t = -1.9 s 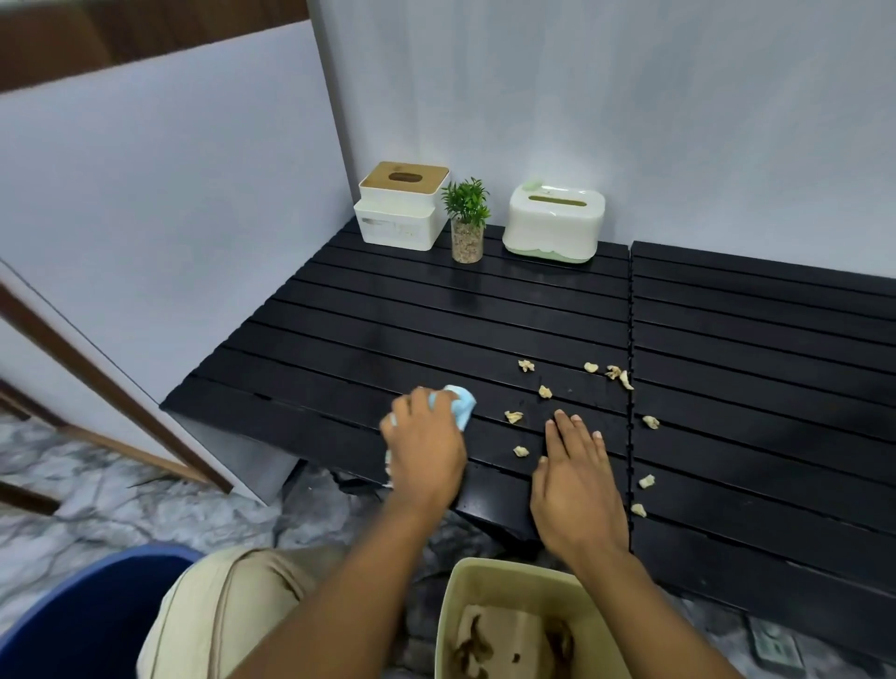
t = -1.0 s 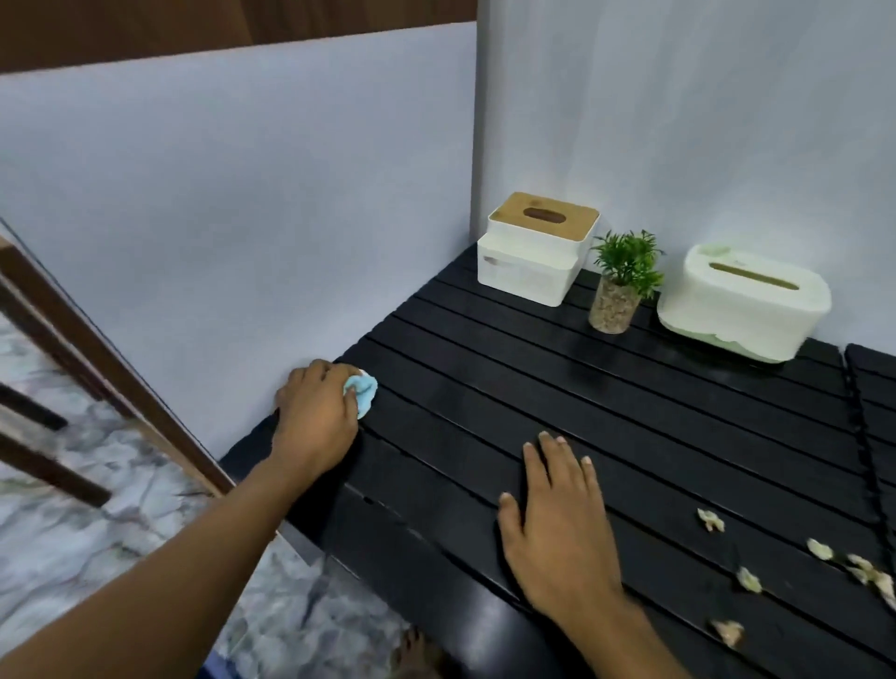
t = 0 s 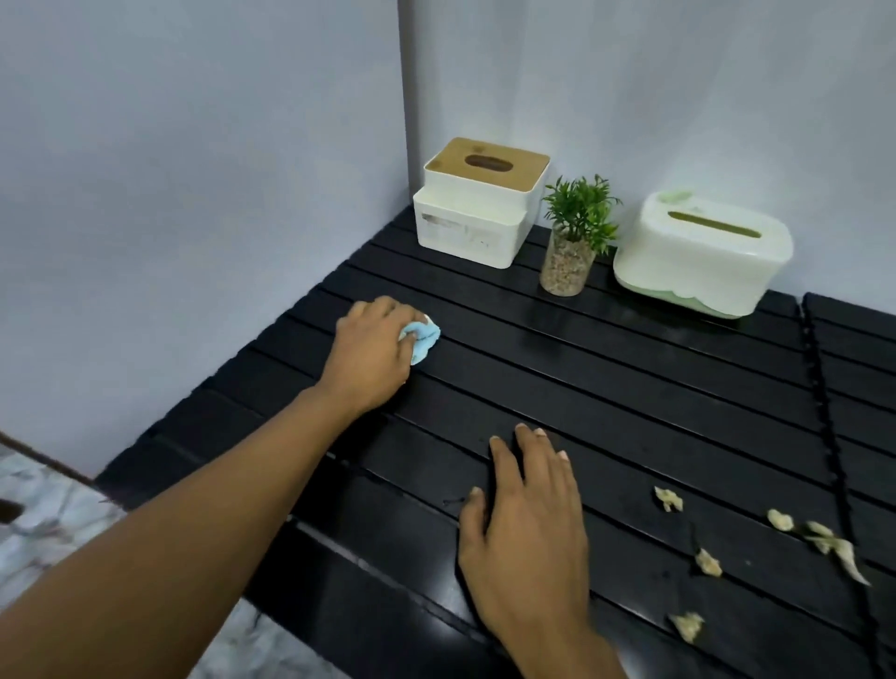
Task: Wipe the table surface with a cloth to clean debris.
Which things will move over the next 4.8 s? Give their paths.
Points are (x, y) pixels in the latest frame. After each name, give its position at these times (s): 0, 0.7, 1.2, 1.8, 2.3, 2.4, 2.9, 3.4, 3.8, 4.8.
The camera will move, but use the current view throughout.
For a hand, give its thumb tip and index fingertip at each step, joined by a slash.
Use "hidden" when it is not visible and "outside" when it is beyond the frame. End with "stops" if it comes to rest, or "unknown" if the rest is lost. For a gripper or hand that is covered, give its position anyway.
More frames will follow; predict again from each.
light blue cloth: (416, 339) (494, 435) (725, 627) (669, 465) (808, 647) (804, 547) (839, 555) (890, 545) (848, 548) outside
beige debris scraps: (749, 546) (749, 546) (756, 614) (733, 588) outside outside outside outside outside outside
left hand: (406, 334)/(414, 321) (483, 433)/(495, 413) (716, 627)/(713, 592) (663, 465)/(672, 453) (797, 628)/(818, 616) (795, 529)/(816, 516) (817, 548)/(850, 556) (872, 523)/outside (827, 539)/(852, 538) outside
right hand: (479, 487)/(493, 446) outside outside outside outside outside outside outside outside outside

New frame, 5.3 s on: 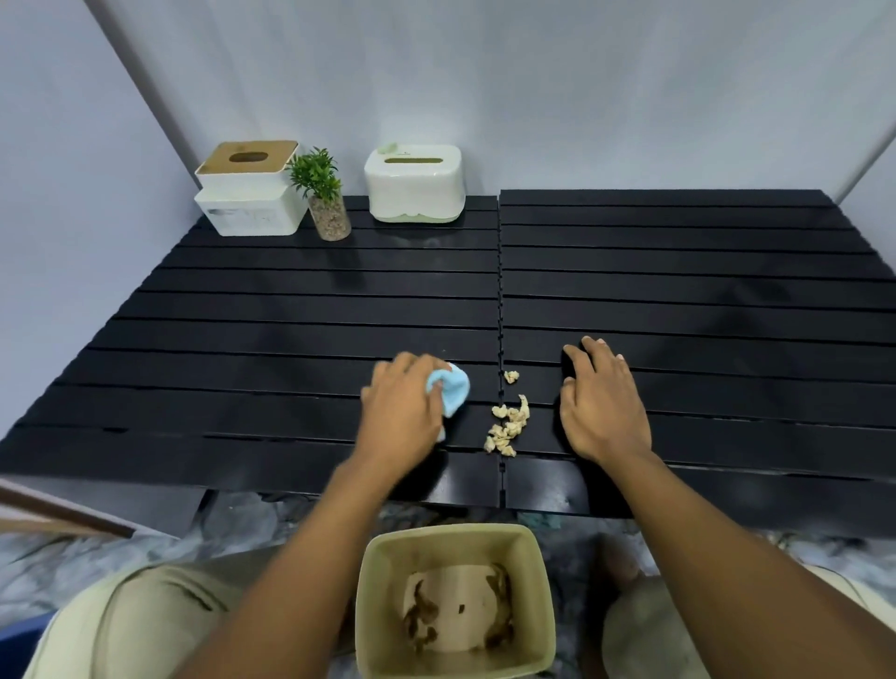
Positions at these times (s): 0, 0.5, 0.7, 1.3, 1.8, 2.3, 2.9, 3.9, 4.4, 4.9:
light blue cloth: (447, 392) (464, 384) (468, 352) (416, 358) (590, 313) (511, 369) (604, 375) (458, 370) (428, 532) (531, 408)
beige debris scraps: (508, 423) (508, 423) (508, 423) (508, 423) (508, 423) (509, 426) (512, 430) (489, 459) (440, 618) (451, 634)
left hand: (433, 382)/(444, 368) (451, 390)/(463, 374) (464, 350)/(471, 314) (375, 356)/(372, 334) (382, 358)/(376, 338) (384, 357)/(379, 338) (384, 359)/(377, 339) (389, 400)/(396, 371) stops
right hand: (571, 376)/(571, 345) (572, 377)/(572, 345) (573, 368)/(572, 342) (428, 373)/(406, 344) (586, 314)/(599, 287) (518, 388)/(501, 359) (608, 390)/(611, 356) (473, 376)/(449, 358) (440, 512)/(411, 486) (529, 391)/(518, 367)

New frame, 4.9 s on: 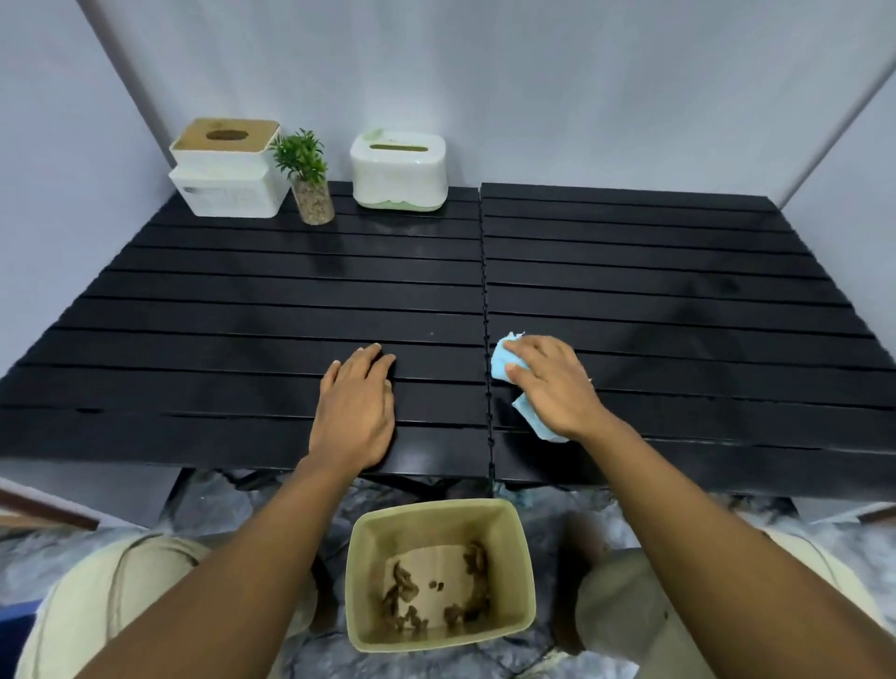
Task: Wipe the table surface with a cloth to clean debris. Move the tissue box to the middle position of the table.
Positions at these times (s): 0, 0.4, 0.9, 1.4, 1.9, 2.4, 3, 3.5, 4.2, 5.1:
light blue cloth: (522, 381) (553, 390) (760, 383) outside outside outside outside hidden hidden hidden
white tissue box with green trim: (399, 171) (399, 171) (399, 171) (399, 171) (399, 171) (399, 171) (399, 171) (399, 171) (470, 157) (555, 181)
left hand: (385, 379)/(389, 353) (505, 372)/(496, 376) (699, 355)/(688, 345) outside/(881, 366) outside outside (577, 305)/(581, 283) (405, 215)/(379, 161) (451, 174)/(425, 113) (538, 191)/(524, 138)
right hand: (515, 369)/(504, 347) (543, 370)/(555, 382) (723, 372)/(715, 365) outside outside outside (689, 309)/(680, 290) (429, 206)/(461, 149) (478, 181)/(514, 116) (570, 200)/(607, 143)

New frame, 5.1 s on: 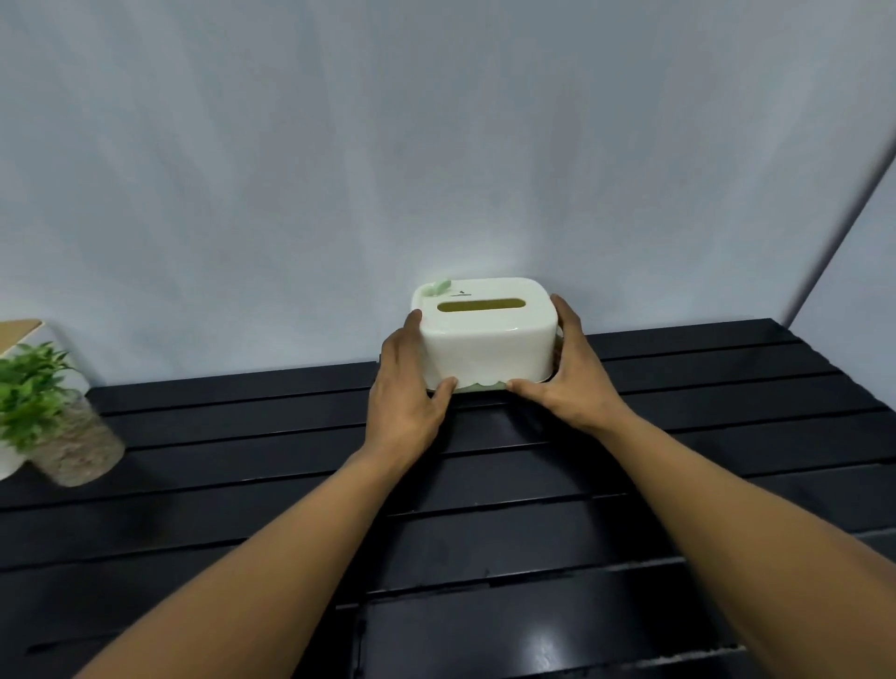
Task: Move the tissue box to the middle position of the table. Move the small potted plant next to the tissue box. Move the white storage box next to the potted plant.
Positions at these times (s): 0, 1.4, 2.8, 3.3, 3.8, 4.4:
white tissue box with green trim: (486, 333) (512, 323) stops
small potted plant: (49, 416) (77, 409) (391, 387) (398, 391) stops
white storage box with wooden lid: (17, 350) (17, 350) (17, 350) (17, 350) (17, 350) (19, 401)
left hand: (453, 375)/(414, 304) outside/(1, 525) (209, 541)/(198, 489) (75, 566)/(57, 505) outside outside
right hand: (505, 384)/(542, 294) (22, 476)/(96, 417) (349, 456)/(407, 394) (220, 564)/(299, 453) outside/(7, 353) outside/(2, 345)

